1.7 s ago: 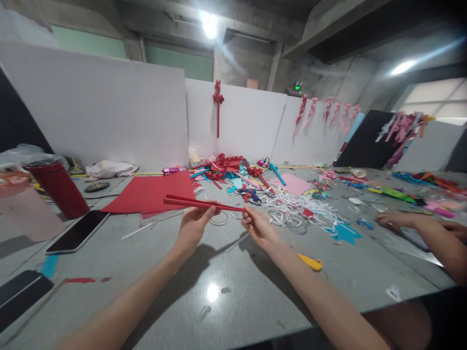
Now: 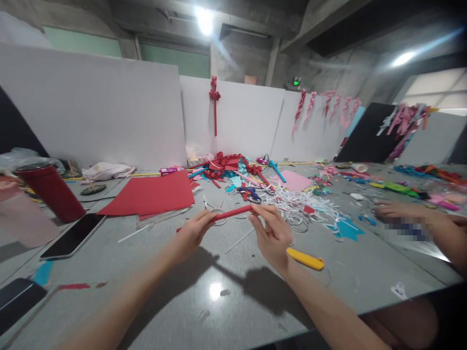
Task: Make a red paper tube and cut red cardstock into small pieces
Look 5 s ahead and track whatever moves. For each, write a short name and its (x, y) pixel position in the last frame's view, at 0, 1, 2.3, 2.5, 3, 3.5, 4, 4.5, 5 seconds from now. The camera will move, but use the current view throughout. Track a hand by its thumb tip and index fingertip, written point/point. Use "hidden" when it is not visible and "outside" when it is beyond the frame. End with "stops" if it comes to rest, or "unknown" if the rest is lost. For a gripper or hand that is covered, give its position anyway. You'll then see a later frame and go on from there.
red paper tube: (217, 217) (217, 218) (206, 222) (210, 227) (208, 244) (213, 249) (222, 254) (220, 255) (218, 256)
left hand: (213, 223)/(222, 219) (211, 224)/(221, 221) (195, 233)/(213, 228) (205, 232)/(215, 235) (219, 244)/(216, 253) (227, 239)/(227, 237) (232, 238)/(234, 239) (228, 238)/(231, 241) (224, 236)/(225, 241)
right hand: (253, 217)/(253, 207) (257, 214)/(260, 206) (263, 214)/(257, 237) (265, 231)/(259, 244) (267, 245)/(256, 247) (230, 216)/(232, 228) (230, 218)/(229, 228) (228, 219)/(226, 229) (231, 216)/(231, 224)

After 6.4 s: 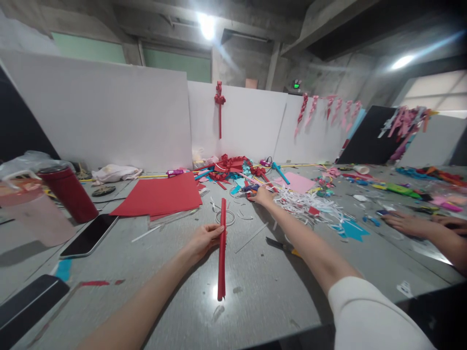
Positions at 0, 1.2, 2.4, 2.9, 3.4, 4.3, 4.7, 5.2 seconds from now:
red paper tube: (223, 245) (223, 246) (250, 194) (247, 190) (244, 194) (237, 191) (233, 202) (228, 230)
blue hot glue gun: hidden (259, 177) hidden hidden (252, 182) (296, 175) (287, 177) (274, 179)
left hand: (227, 227)/(225, 232) (227, 228)/(225, 233) (248, 179)/(247, 181) (243, 179)/(240, 180) (240, 179)/(238, 180) (241, 181)/(237, 181) (232, 189)/(232, 188) (227, 215)/(230, 215)

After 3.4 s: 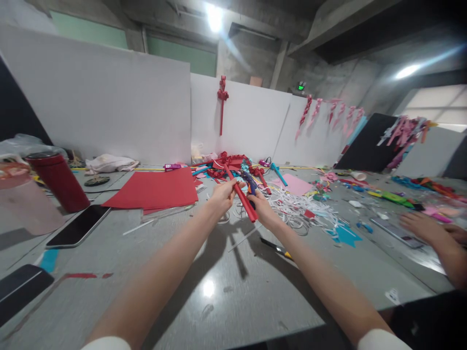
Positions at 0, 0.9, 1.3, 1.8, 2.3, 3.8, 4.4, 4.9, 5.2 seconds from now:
red paper tube: (241, 193) (234, 189) (229, 201) (222, 228) (220, 249) stops
blue hot glue gun: (250, 182) (295, 177) (285, 179) (272, 180) (256, 194) (257, 192) (256, 192) (254, 193) (252, 194)
left hand: (238, 177)/(236, 178) (238, 179)/(235, 179) (230, 187)/(229, 187) (222, 213)/(225, 214) (224, 229)/(224, 232) stops
right hand: (246, 196)/(249, 196) (283, 183)/(287, 185) unknown

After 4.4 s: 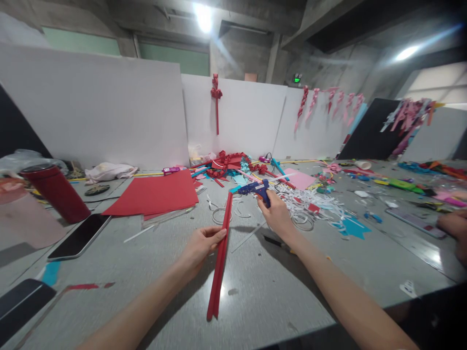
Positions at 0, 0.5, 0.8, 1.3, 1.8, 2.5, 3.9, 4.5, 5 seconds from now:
red paper tube: (222, 251) (221, 250) (221, 249) (220, 247) (220, 247) (219, 247) (217, 244) (215, 243) (214, 242)
blue hot glue gun: (256, 190) (254, 190) (252, 192) (249, 194) (250, 194) (249, 195) (242, 202) (239, 205) (236, 209)
left hand: (229, 231)/(228, 233) (228, 230)/(228, 232) (226, 229)/(227, 232) (226, 228)/(226, 230) (226, 228)/(226, 231) (226, 228)/(225, 230) (221, 225)/(221, 228) (219, 223)/(219, 225) (218, 221)/(217, 224)
right hand: (259, 199)/(260, 197) (258, 200)/(258, 195) (257, 201)/(256, 194) (255, 203)/(254, 193) (249, 206)/(257, 192) (256, 205)/(254, 195) (245, 211)/(248, 201) (249, 213)/(245, 205) (248, 216)/(242, 208)

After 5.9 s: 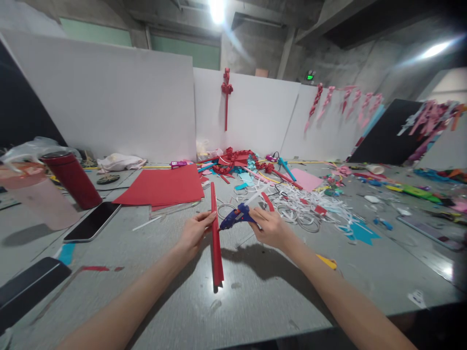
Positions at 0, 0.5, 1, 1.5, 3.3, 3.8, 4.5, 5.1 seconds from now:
red paper tube: (216, 231) (214, 231) (212, 229) (211, 228) (205, 217) (206, 215) (207, 214) (207, 208)
blue hot glue gun: (238, 216) (236, 224) (233, 232) (232, 240) (251, 211) stops
left hand: (219, 213)/(218, 216) (218, 212)/(216, 215) (216, 212)/(214, 213) (214, 212)/(213, 213) (200, 204)/(200, 204) unknown
right hand: (251, 219)/(244, 212) (250, 225)/(242, 218) (249, 231)/(238, 224) (248, 236)/(237, 233) (224, 248)/(223, 237) (227, 239)/(224, 233) (231, 228)/(228, 227) (236, 220)/(235, 218)

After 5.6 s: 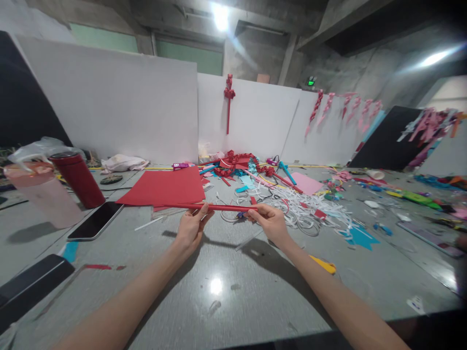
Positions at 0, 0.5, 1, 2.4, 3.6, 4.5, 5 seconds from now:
red paper tube: (217, 207) (215, 213) (216, 212) (227, 203) (215, 224) (214, 221) (213, 220)
left hand: (207, 205)/(202, 206) (217, 211)/(215, 210) (216, 211)/(215, 209) (202, 198)/(199, 196) (223, 228)/(227, 224) (223, 224)/(224, 223) (219, 222)/(220, 222)
right hand: (250, 211)/(247, 211) (241, 226)/(240, 217) (243, 223)/(241, 219) (260, 211)/(256, 207) (241, 227)/(237, 224) (245, 223)/(239, 220) (249, 220)/(244, 216)

